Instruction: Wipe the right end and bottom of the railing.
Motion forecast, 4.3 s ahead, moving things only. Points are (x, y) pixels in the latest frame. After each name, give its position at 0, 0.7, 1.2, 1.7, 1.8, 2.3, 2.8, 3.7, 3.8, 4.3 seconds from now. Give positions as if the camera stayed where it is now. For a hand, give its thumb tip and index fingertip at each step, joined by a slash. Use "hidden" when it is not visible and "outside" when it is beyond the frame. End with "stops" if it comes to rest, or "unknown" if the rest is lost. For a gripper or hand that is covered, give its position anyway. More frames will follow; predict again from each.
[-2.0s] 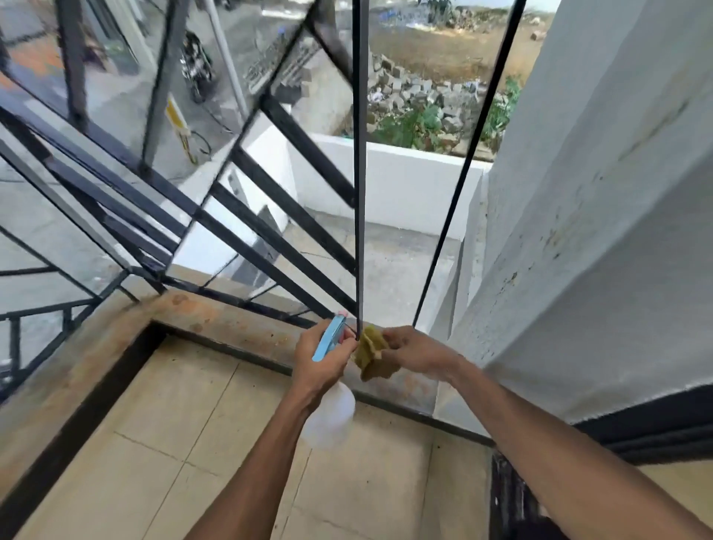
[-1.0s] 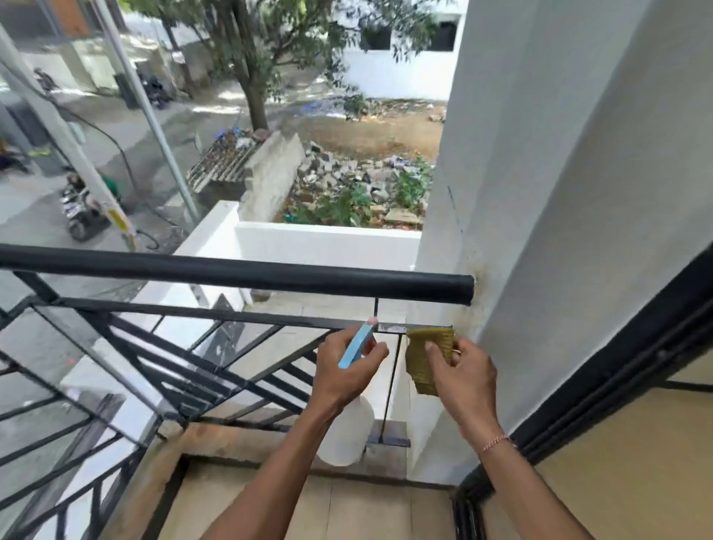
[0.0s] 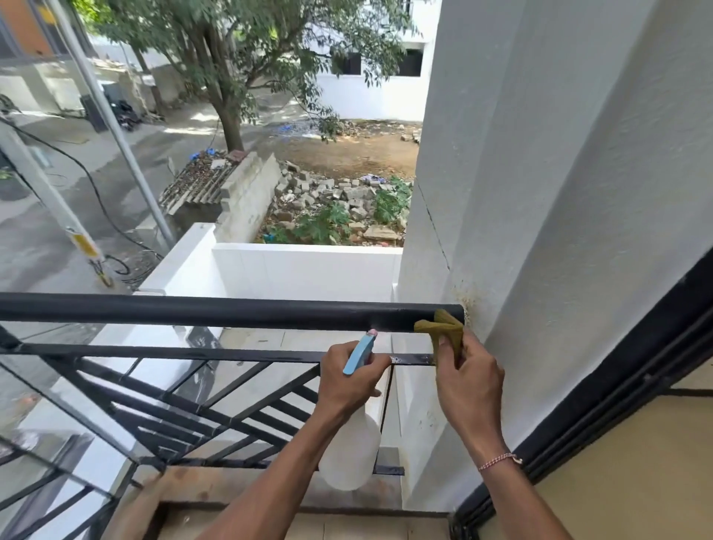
white spray bottle with blue trigger head: (351, 429) (318, 416) (267, 403) (276, 394) (278, 398) (264, 417) (200, 431) (286, 435) (286, 438) (274, 449)
olive green cloth: (441, 332) (423, 305) (306, 297) (381, 308) (399, 310) (392, 302) (257, 290) (375, 347) (355, 345) (362, 352)
left hand: (382, 354)/(374, 367) (347, 349)/(338, 362) (284, 336)/(287, 345) (298, 334)/(296, 341) (303, 338)/(300, 345) (287, 352)/(287, 358) (213, 356)/(216, 355) (306, 369)/(308, 374) (306, 374)/(308, 379) (300, 380)/(299, 386)
right hand: (443, 335)/(435, 319) (404, 312)/(404, 299) (288, 335)/(287, 301) (384, 332)/(361, 296) (418, 334)/(407, 293) (368, 323)/(364, 293) (250, 321)/(221, 301) (363, 354)/(382, 335) (342, 355)/(367, 332) (355, 350)/(364, 342)

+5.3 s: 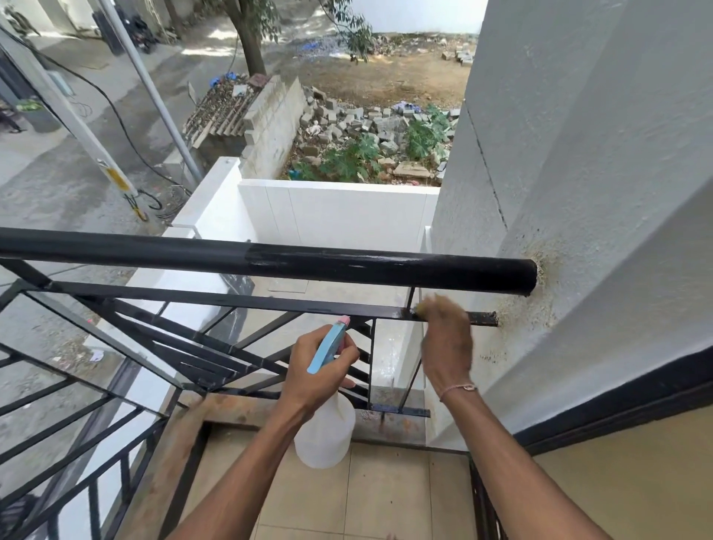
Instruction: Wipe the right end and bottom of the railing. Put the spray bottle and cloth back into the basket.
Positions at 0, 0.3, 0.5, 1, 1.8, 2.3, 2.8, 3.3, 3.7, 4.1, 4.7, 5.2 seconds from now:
white spray bottle with blue trigger head: (325, 410) (341, 409) (343, 407) (337, 413) (192, 490) outside hidden hidden hidden hidden hidden hidden
olive green cloth: (432, 305) (454, 317) (458, 311) (471, 318) (240, 406) outside hidden hidden hidden hidden hidden hidden
left hand: (352, 348)/(354, 350) (371, 347)/(369, 351) (369, 343)/(371, 349) (367, 350)/(366, 352) (208, 399)/(205, 408) outside unknown
right hand: (441, 322)/(430, 305) (463, 342)/(458, 314) (453, 334)/(453, 317) (468, 350)/(470, 317) (241, 390)/(236, 381) outside unknown

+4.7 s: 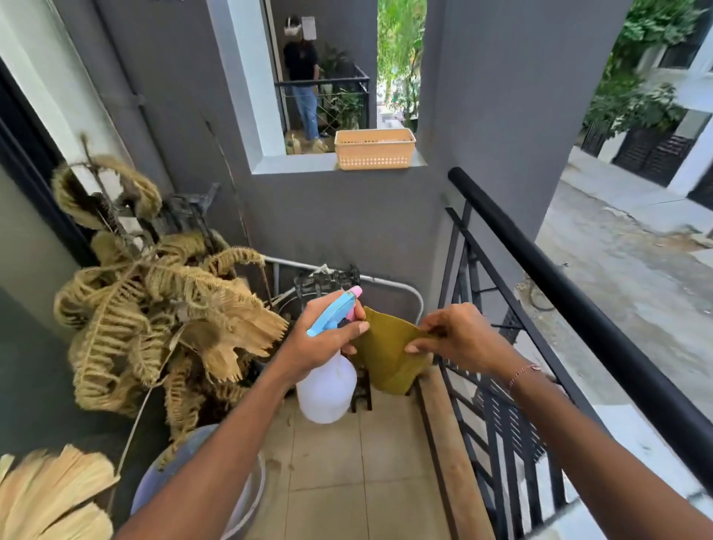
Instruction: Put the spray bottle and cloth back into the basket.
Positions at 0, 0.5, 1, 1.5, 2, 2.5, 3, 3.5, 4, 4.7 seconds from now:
white spray bottle with blue trigger head: (328, 371) (346, 194) (316, 113) (325, 81) (345, 96) (348, 101) (350, 73) stops
olive green cloth: (393, 350) (387, 229) (365, 155) (388, 106) (396, 114) (395, 120) (387, 117) (388, 133) (379, 129) (389, 123)
left hand: (366, 324)/(362, 319) (358, 215)/(352, 215) (345, 132)/(344, 128) (351, 71)/(351, 71) (361, 94)/(360, 93) (366, 110)/(355, 111) (361, 120)/(362, 134) (369, 126)/(369, 129) (369, 122)/(366, 114) (372, 112)/(369, 112)
right hand: (407, 354)/(419, 344) (392, 224)/(395, 217) (366, 133)/(366, 141) (384, 75)/(383, 82) (395, 90)/(394, 95) (396, 98)/(394, 102) (394, 98)/(390, 99) (400, 113)/(406, 110) (393, 127)/(394, 128) (399, 114)/(408, 107)

